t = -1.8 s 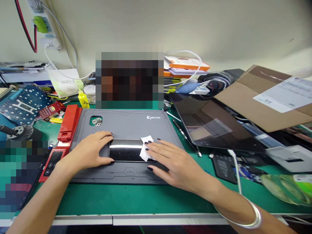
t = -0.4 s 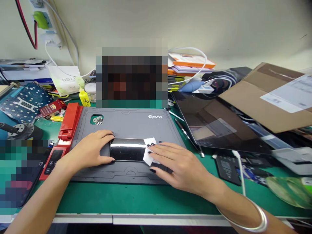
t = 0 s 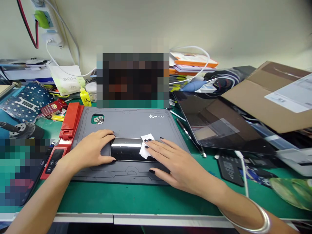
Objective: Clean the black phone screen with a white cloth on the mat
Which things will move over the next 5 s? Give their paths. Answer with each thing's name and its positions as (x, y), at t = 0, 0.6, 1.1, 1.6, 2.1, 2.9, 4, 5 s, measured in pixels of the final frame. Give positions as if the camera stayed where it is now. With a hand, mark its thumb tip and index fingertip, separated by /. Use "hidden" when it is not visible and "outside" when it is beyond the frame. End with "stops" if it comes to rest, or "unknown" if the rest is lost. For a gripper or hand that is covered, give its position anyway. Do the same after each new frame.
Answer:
white cleaning cloth: (146, 146) (146, 146) (143, 146) (147, 151) (144, 150) (145, 150) (146, 148) (141, 155)
right hand: (152, 165)/(144, 151) (152, 164)/(145, 151) (152, 166)/(142, 152) (152, 166)/(144, 151) (151, 171)/(141, 150) (150, 172)/(142, 150) (150, 169)/(143, 149) (149, 186)/(137, 159)

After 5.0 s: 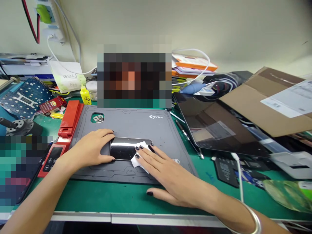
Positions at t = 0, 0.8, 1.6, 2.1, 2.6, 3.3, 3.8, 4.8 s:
white cleaning cloth: (139, 155) (139, 154) (148, 145) (145, 147) (142, 149) (146, 144) (145, 144) (143, 145)
right hand: (147, 185)/(135, 159) (146, 184)/(136, 158) (150, 169)/(142, 146) (149, 174)/(140, 152) (148, 177)/(138, 154) (149, 168)/(143, 147) (148, 168)/(142, 147) (148, 169)/(140, 148)

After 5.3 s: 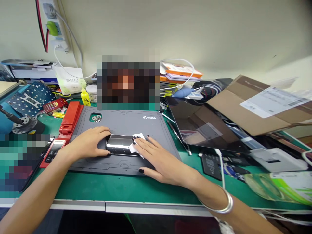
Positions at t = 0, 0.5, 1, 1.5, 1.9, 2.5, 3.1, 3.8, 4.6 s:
white cleaning cloth: (136, 144) (136, 143) (138, 141) (137, 143) (157, 126) stops
left hand: (108, 151)/(111, 134) (108, 152)/(111, 134) (108, 151)/(111, 135) (109, 152)/(112, 135) (109, 152)/(111, 135) (111, 152)/(112, 135) (116, 153)/(113, 137) stops
right hand: (141, 166)/(132, 147) (141, 165)/(133, 146) (141, 161)/(132, 143) (142, 164)/(132, 146) (152, 141)/(156, 120) (143, 151)/(141, 139) (145, 141)/(143, 139) stops

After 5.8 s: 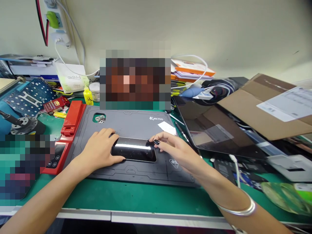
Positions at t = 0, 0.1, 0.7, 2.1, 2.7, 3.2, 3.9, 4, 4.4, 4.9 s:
left hand: (122, 157)/(118, 140) (122, 157)/(118, 139) (122, 157)/(118, 139) (123, 157)/(118, 140) (122, 157)/(118, 139) (122, 157)/(118, 140) (122, 157)/(118, 140) (122, 157)/(118, 140) (121, 155)/(119, 137) (121, 153)/(123, 135)
right hand: (155, 143)/(154, 143) (154, 144)/(153, 143) (155, 144)/(153, 141) (156, 139)/(157, 143) (158, 137)/(156, 141) (160, 136)/(157, 140) (150, 160)/(149, 144) (149, 161)/(148, 146) (150, 156)/(151, 145) (151, 152)/(153, 145)

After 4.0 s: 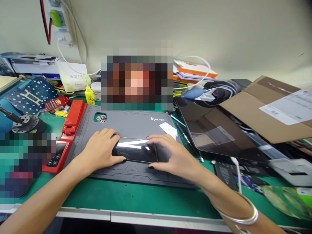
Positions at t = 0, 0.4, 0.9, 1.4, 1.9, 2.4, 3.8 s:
clear glass screen protector: (136, 149) (134, 147) (136, 145) (136, 146) (136, 146) (136, 148) (142, 118)
left hand: (122, 157)/(119, 140) (122, 155)/(120, 137) (122, 153)/(124, 135) (122, 153)/(124, 136) (121, 154)/(122, 138) (122, 158)/(117, 144) (110, 129)/(114, 127)
right hand: (150, 162)/(149, 146) (151, 156)/(152, 145) (152, 153)/(154, 145) (151, 154)/(155, 147) (151, 154)/(155, 147) (151, 155)/(155, 150) (155, 126)/(155, 119)

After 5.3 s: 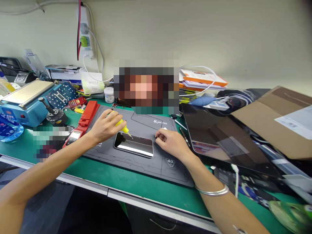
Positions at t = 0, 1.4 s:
small yellow squeeze bottle: (121, 125) (103, 95)
left hand: (121, 122)/(124, 123) (105, 100)/(103, 95)

